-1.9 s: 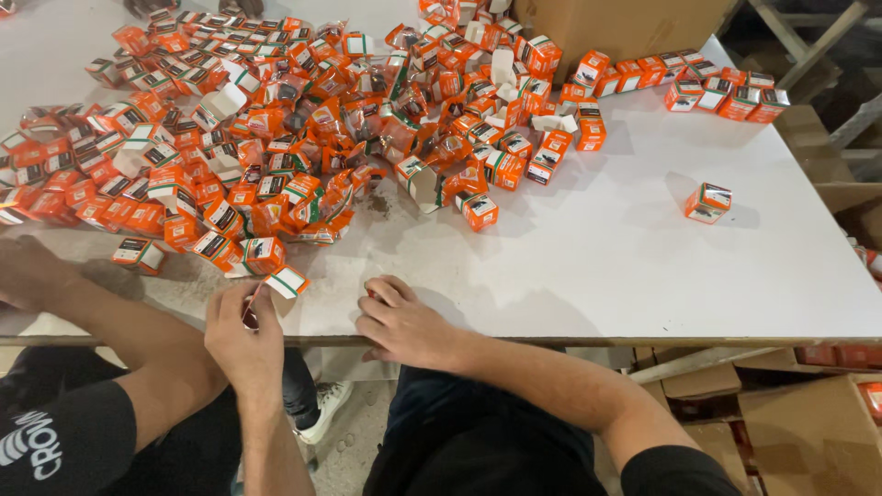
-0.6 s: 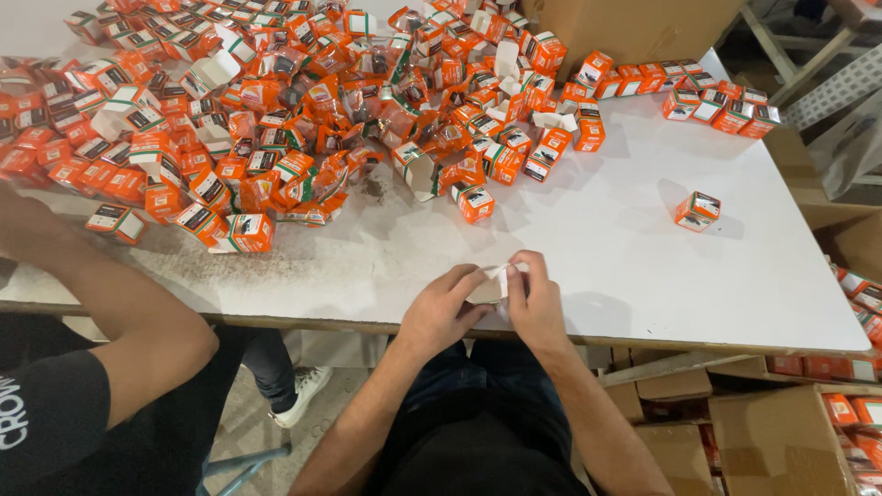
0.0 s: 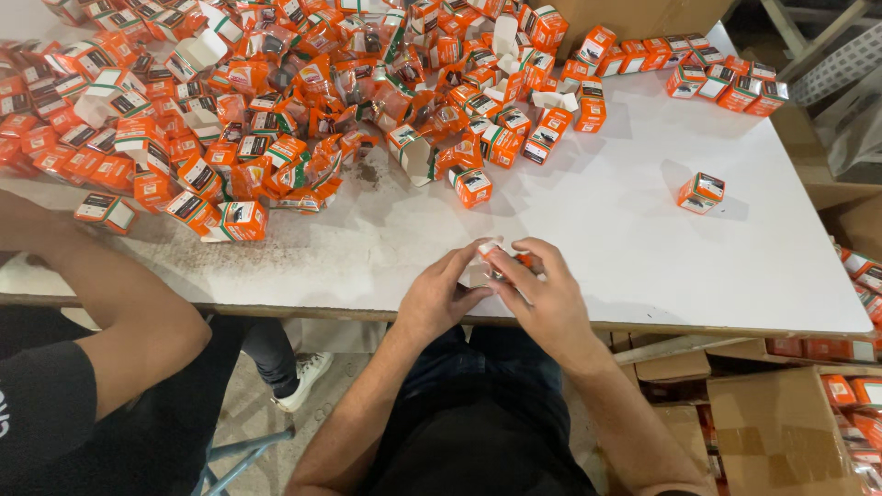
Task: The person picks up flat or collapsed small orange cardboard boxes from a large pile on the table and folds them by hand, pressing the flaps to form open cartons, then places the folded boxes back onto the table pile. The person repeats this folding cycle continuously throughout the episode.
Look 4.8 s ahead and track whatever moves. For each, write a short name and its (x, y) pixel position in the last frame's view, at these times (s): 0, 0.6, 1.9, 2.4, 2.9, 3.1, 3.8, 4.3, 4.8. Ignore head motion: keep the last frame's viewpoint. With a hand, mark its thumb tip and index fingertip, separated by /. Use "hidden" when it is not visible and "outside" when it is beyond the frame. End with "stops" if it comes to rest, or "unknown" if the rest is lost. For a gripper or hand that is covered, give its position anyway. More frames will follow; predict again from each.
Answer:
small orange carton: (480, 271) (485, 276) (492, 277) (492, 275) (506, 269) (588, 218) (666, 157) stops
small orange carton: (471, 186) (471, 186) (471, 186) (471, 186) (471, 186) (471, 186) (414, 264) (486, 278) (485, 277)
orange plastic packet: (521, 262) (485, 275) hidden hidden hidden hidden hidden hidden hidden
orange plastic packet: (459, 157) (459, 157) (459, 157) (459, 157) (459, 157) (459, 157) (492, 251) (524, 277) (522, 274)
left hand: (491, 294)/(480, 238) (489, 295)/(487, 258) (482, 299)/(476, 280) (484, 296)/(472, 269) (477, 293)/(481, 268) (482, 232)/(470, 190) (432, 291)/(414, 276) (490, 304)/(479, 265) (454, 285)/(465, 274)
right hand: (498, 287)/(501, 258) (505, 279)/(498, 265) (502, 284)/(495, 263) (493, 289)/(497, 272) (515, 292)/(502, 276) (570, 232)/(573, 214) (476, 255)/(487, 246) (498, 275)/(512, 246) (503, 262)/(511, 253)

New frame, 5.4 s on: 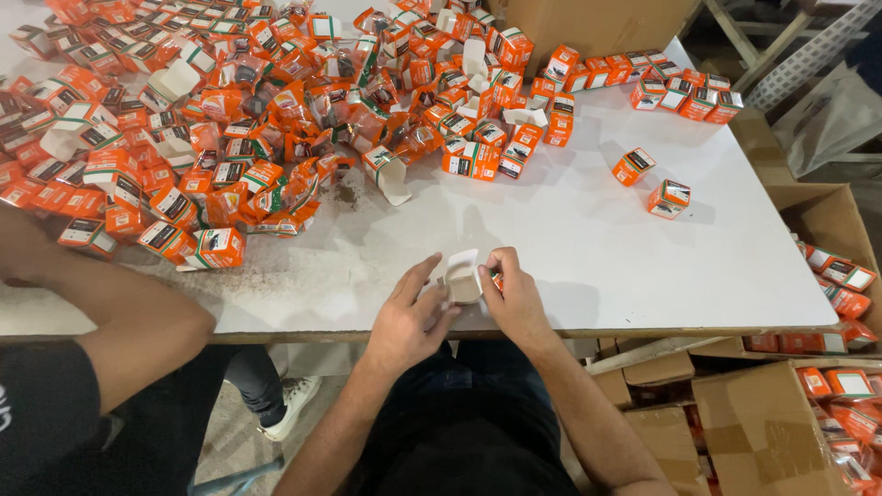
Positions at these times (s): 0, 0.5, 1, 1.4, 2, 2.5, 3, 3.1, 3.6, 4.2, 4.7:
small orange carton: (463, 281) (463, 277) (462, 282) (465, 277) (468, 283) (466, 277) (465, 274) (465, 276) (471, 283) (470, 289) (571, 206)
orange plastic packet: (498, 282) (524, 294) (462, 284) (462, 278) (462, 287) (466, 274) (464, 277) hidden hidden hidden hidden
left hand: (454, 313)/(445, 293) (467, 301)/(460, 259) (467, 302)/(466, 266) (463, 305)/(452, 263) (451, 303)/(455, 282) (451, 309)/(461, 281) (462, 302)/(457, 282) (460, 300)/(455, 280) (464, 309)/(463, 285) (464, 311)/(456, 287) (388, 222)/(414, 195)
right hand: (480, 268)/(491, 259) (514, 306)/(538, 273) (484, 288)/(468, 275) (470, 298)/(467, 272) (472, 298)/(462, 275) (472, 295)/(464, 272) (478, 295)/(470, 263) (472, 295)/(463, 269) (479, 285)/(487, 264) (474, 303)/(466, 284) (536, 228)/(544, 197)

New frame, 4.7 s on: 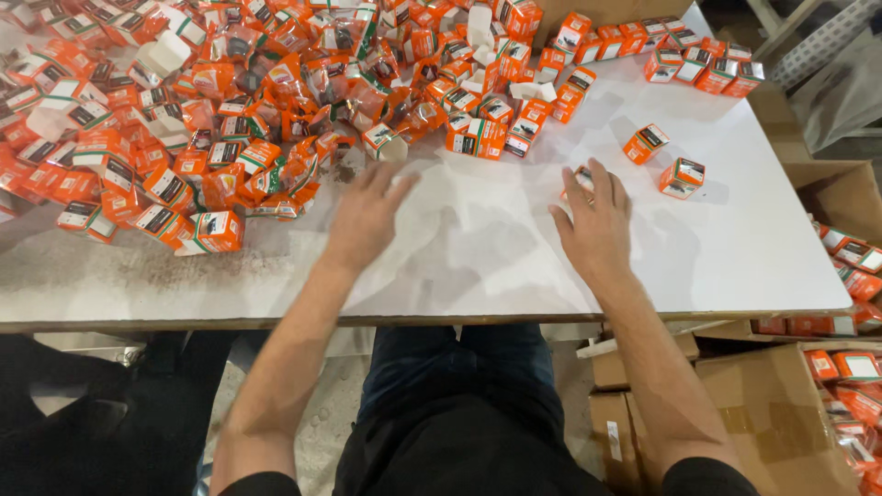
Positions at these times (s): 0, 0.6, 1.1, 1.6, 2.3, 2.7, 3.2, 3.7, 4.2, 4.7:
small orange carton: (580, 185) (630, 147) stops
small orange carton: (384, 145) (379, 249) (453, 263) (464, 277) (464, 271) (468, 278) (468, 264) stops
orange plastic packet: (422, 120) (414, 177) (512, 266) (488, 285) (509, 278) (474, 275) (464, 265) hidden hidden hidden
left hand: (390, 203)/(416, 174) (388, 274)/(365, 226) (459, 295)/(442, 246) (453, 278)/(433, 285) (469, 297)/(462, 245) (475, 299)/(470, 254) (463, 301)/(461, 272) (461, 294)/(465, 279) (466, 292)/(455, 260) (460, 298)/(465, 279)
right hand: (544, 208)/(553, 175) (401, 180)/(421, 171) (507, 253)/(495, 233) (487, 266)/(491, 250) (508, 291)/(518, 267) (483, 264)/(479, 251) (474, 270)/(466, 258) (477, 282)/(472, 265) (475, 284)/(469, 260) (485, 292)/(472, 267)

